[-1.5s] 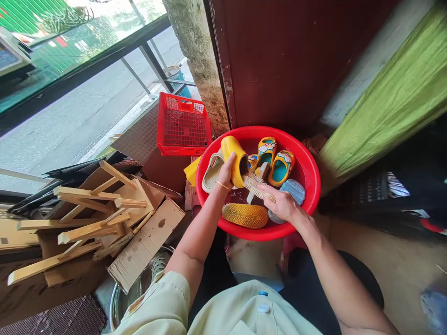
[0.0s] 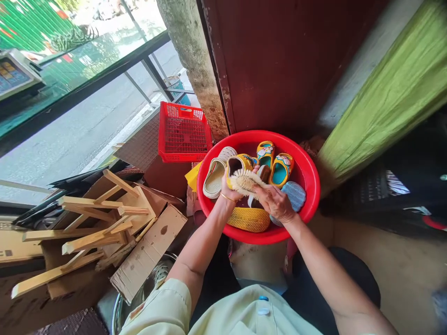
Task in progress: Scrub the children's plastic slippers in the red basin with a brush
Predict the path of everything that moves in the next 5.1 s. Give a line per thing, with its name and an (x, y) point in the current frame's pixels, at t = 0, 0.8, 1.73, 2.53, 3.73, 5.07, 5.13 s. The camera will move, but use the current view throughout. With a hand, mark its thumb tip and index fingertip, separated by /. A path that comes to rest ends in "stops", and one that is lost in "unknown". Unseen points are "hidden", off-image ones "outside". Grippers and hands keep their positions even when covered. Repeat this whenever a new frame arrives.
scrub brush with blue handle: (247, 182) (269, 167) (258, 178) (279, 176) (278, 184) (265, 174) (277, 168)
yellow slipper with green decoration: (240, 167) (247, 175) (245, 169) (258, 177) (266, 197) stops
left hand: (234, 165)/(244, 161) (237, 166)/(254, 169) (247, 168)/(250, 171) (255, 175)/(259, 177) (273, 194)/(269, 187) (244, 167)/(252, 171) (246, 168)/(254, 171)
right hand: (261, 198)/(252, 188) (273, 190)/(273, 172) (264, 196)/(260, 183) (283, 177)/(281, 169) (278, 190)/(275, 181) (270, 188)/(266, 177) (279, 180)/(278, 170)

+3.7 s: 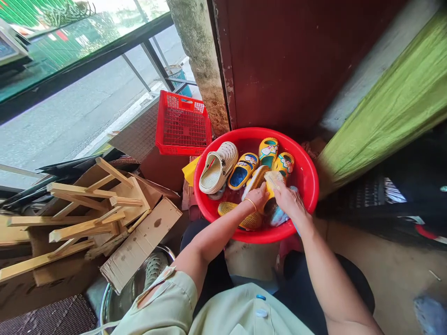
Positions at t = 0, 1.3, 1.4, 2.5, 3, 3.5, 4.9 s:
scrub brush with blue handle: (275, 184) (263, 174) (276, 169) (280, 182) (271, 190) (267, 185) hidden
yellow cartoon slipper with blue insole: (256, 181) (258, 171) (259, 174) (260, 181) (254, 189) (259, 188) (245, 172)
left hand: (270, 194)/(267, 187) (242, 165)/(250, 169) (244, 167)/(252, 170) (259, 196)/(256, 188) (259, 185)/(255, 189) (255, 173)/(268, 178) (256, 180)/(256, 174)
right hand: (275, 190)/(272, 181) (267, 188)/(264, 177) (277, 181)/(276, 171) (271, 180)/(281, 171) (264, 190)/(266, 180) (262, 190)/(261, 179) unknown

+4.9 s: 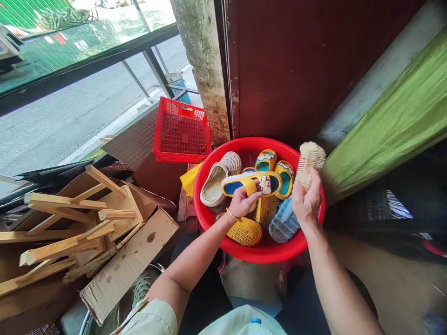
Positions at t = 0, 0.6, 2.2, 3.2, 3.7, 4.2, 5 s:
scrub brush with blue handle: hidden (256, 184) (261, 198) (285, 219) (268, 196) (264, 203) (272, 197)
yellow cartoon slipper with blue insole: (251, 183) (252, 176) (247, 192) (256, 195) (260, 192) (265, 192) (267, 206)
yellow cartoon slipper with blue insole: (248, 171) (248, 171) (248, 171) (248, 171) (248, 171) (248, 171) (249, 184)
left hand: (264, 193)/(262, 185) (261, 191)/(265, 190) (267, 201)/(262, 204) (268, 209)/(259, 212) (268, 210)/(265, 212) (276, 208)/(274, 201) (243, 199)/(245, 178)

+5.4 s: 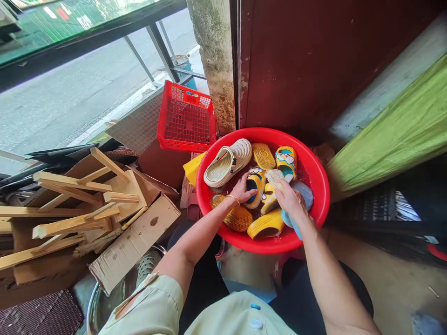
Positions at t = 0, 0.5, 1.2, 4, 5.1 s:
scrub brush with blue handle: (281, 191) (279, 205) (285, 194) (264, 183) (277, 217)
yellow slipper with green decoration: (233, 214) (233, 214) (233, 214) (233, 214) (227, 240)
yellow cartoon slipper with blue insole: (254, 187) (247, 188) hidden (254, 186) (278, 191)
left hand: (254, 188)/(249, 173) (247, 179)/(247, 181) unknown
right hand: (277, 189)/(278, 179) (272, 196)/(269, 190) (280, 183)/(280, 177) (265, 201)/(263, 184) (275, 209)/(272, 199)

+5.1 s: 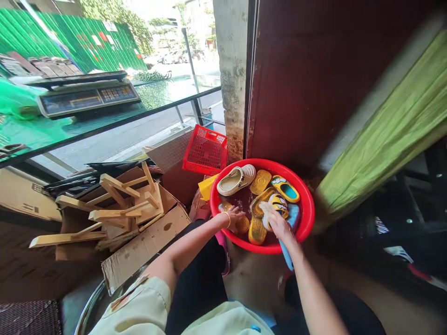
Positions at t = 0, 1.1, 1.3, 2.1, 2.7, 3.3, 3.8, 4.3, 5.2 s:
scrub brush with blue handle: (275, 226) (276, 230) (277, 223) (263, 228) (264, 228) (263, 229) (266, 242) (269, 235) (270, 236)
yellow slipper with green decoration: (236, 221) (243, 194) (245, 201) (245, 206) (243, 200) (243, 201) (244, 202) (245, 203) (248, 204)
left hand: (240, 234)/(246, 217) (243, 183)/(252, 192) (248, 193)/(256, 203) (245, 197)/(255, 206) (239, 196)/(251, 197) unknown
right hand: (272, 218)/(270, 211) (272, 221)/(273, 217) (273, 219)/(276, 214) (261, 220)/(263, 212) (262, 226)/(264, 216) (256, 205)/(256, 205) (258, 231)/(257, 223) (255, 211)/(257, 210) (257, 216)/(257, 212)

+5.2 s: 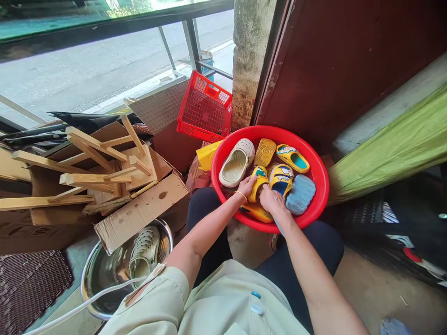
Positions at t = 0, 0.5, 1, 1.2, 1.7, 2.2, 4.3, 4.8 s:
scrub brush with blue handle: (275, 216) (268, 210) (274, 208) (277, 207) (264, 192) (271, 198) (287, 199) (282, 200)
yellow slipper with green decoration: (258, 182) (257, 183) (263, 190) (266, 192) (264, 198) (264, 198) hidden hidden
cream perforated clog: (237, 163) (237, 163) (237, 163) (237, 163) (235, 157) (243, 158) hidden (266, 183)

